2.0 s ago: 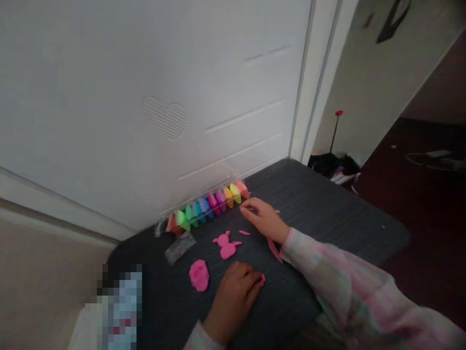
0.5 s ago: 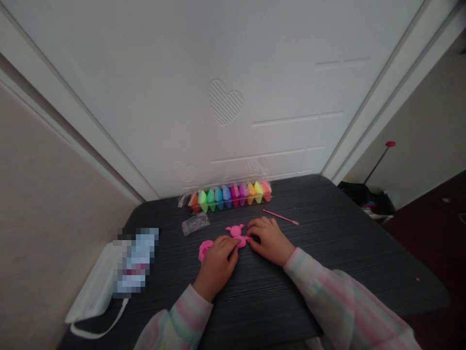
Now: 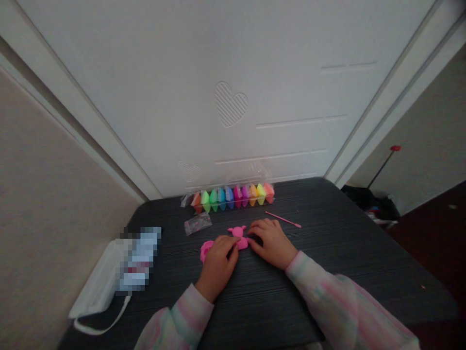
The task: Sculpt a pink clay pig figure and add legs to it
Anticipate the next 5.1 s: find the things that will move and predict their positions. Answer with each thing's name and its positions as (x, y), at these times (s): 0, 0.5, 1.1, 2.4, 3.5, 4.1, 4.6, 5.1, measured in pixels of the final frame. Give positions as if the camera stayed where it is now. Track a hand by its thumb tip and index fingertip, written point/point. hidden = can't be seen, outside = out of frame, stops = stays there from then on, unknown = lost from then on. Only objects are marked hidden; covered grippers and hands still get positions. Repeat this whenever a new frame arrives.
small pink clay piece (pig leg): hidden (229, 240) (212, 210) (252, 192) (273, 191) (240, 197) (190, 228) (194, 222)
left hand: (236, 246)/(243, 240) (233, 239)/(232, 240) (220, 211)/(217, 212) (224, 189)/(213, 164) (200, 187)/(193, 164) (172, 178)/(196, 163) (166, 189)/(189, 166) (168, 181)/(195, 161)
right hand: (250, 241)/(247, 238) (251, 234)/(247, 233) (271, 205)/(261, 201) (246, 202)/(241, 192) (254, 200)/(264, 188) (237, 209)/(229, 187) (195, 268)/(182, 222) (198, 260)/(185, 219)

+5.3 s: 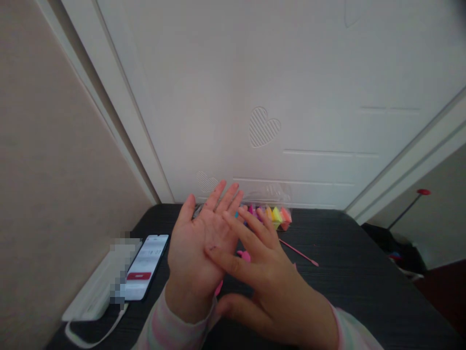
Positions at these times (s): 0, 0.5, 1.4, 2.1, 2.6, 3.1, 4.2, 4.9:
small pink clay piece (pig leg): (220, 247) (221, 253) (219, 251) (221, 247) (214, 258) (224, 249) (280, 245) (226, 208)
left hand: (197, 194)/(224, 181) (203, 195)/(231, 181) (200, 195)/(229, 180) (196, 194)/(227, 180) (194, 197)/(226, 181) (198, 194)/(229, 180) (290, 246)/(292, 240) (234, 212)/(223, 196)
right hand: (217, 310)/(207, 252) (225, 320)/(213, 251) (248, 343)/(215, 254) (234, 330)/(214, 248) outside/(206, 259) (227, 299)/(216, 246) (280, 250)/(277, 241) (346, 218)/(344, 208)

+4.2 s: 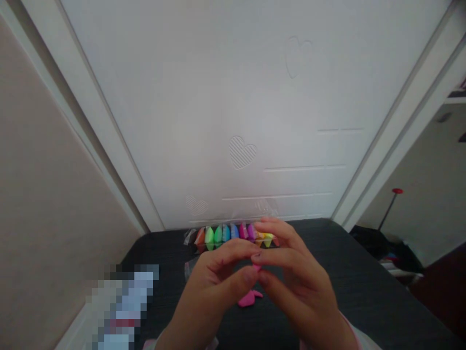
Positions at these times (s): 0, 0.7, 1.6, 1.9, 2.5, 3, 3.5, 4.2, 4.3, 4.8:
small pink clay piece (pig leg): (256, 267) (207, 237) (227, 253) (235, 245) (234, 251) (232, 246) (231, 243) (229, 245) (226, 237) (231, 256)
left hand: (262, 267)/(266, 261) (213, 241)/(204, 225) (241, 257)/(230, 251) (238, 248)/(239, 238) (243, 257)/(228, 223) (237, 248)/(223, 214) (233, 246)/(227, 221) (234, 249)/(227, 229) (226, 239)/(223, 219) (246, 261)/(235, 228)
right hand: (258, 272)/(252, 264) (310, 233)/(304, 225) (284, 248)/(274, 241) (265, 268)/(251, 251) (267, 261)/(256, 248) (271, 258)/(261, 246) (270, 256)/(260, 242) (268, 258)/(257, 242) stops

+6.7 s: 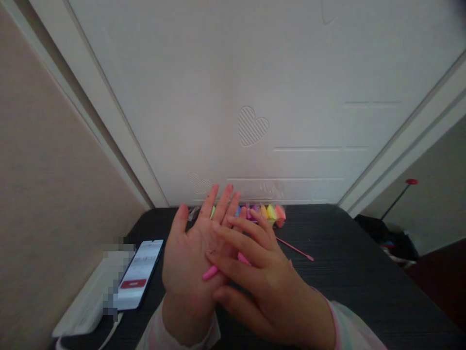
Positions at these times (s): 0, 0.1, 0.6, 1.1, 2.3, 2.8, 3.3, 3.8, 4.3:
small pink clay piece (pig leg): (210, 272) (211, 275) (218, 256) (223, 238) (216, 243) (214, 248) (211, 254) (205, 253) (200, 252)
left hand: (192, 205)/(217, 185) (192, 207)/(216, 187) (201, 204)/(226, 188) (209, 201)/(240, 189) (161, 207)/(196, 177) (157, 205)/(196, 176) (169, 203)/(204, 178) (174, 206)/(210, 185) (169, 205)/(198, 179)
right hand: (217, 294)/(206, 265) (220, 288)/(207, 267) (224, 264)/(213, 253) (227, 271)/(216, 236) (211, 292)/(208, 239) (202, 319)/(197, 256) (212, 312)/(209, 246) (207, 325)/(201, 258) (201, 329)/(197, 248)

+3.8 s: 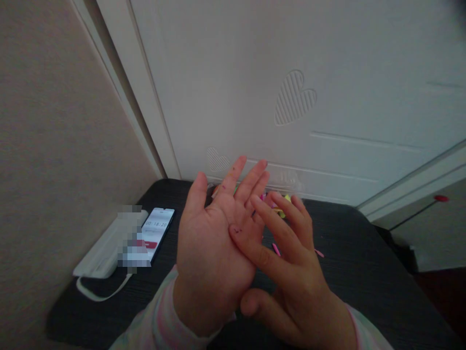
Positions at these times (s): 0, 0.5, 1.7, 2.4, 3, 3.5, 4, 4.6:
small pink clay piece (pig leg): (238, 229) (231, 228) hidden (237, 227) (267, 236) (333, 230) (327, 232) (330, 229)
left hand: (203, 172)/(242, 157) (198, 170)/(232, 147) (200, 173)/(243, 144) (182, 169)/(232, 135) (206, 171)/(259, 144) (342, 234)/(334, 225) (323, 229)/(338, 240) (321, 224)/(326, 225)
right hand: (237, 304)/(231, 234) (232, 308)/(228, 223) (276, 291)/(241, 235) (258, 260)/(264, 208) (270, 245)/(265, 231) (331, 242)/(346, 222) (321, 241)/(326, 220) (326, 236)/(324, 221)

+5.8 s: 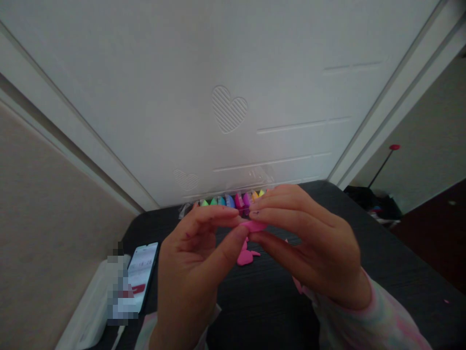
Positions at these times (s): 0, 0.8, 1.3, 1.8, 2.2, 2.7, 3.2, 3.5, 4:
left hand: (245, 228)/(236, 217) (238, 236)/(250, 218) (238, 234)/(248, 217) (239, 236)/(246, 222) (241, 237)/(253, 222) (232, 226)/(249, 217) (229, 222)/(247, 225) (238, 223)/(246, 224) (236, 226)/(243, 226)

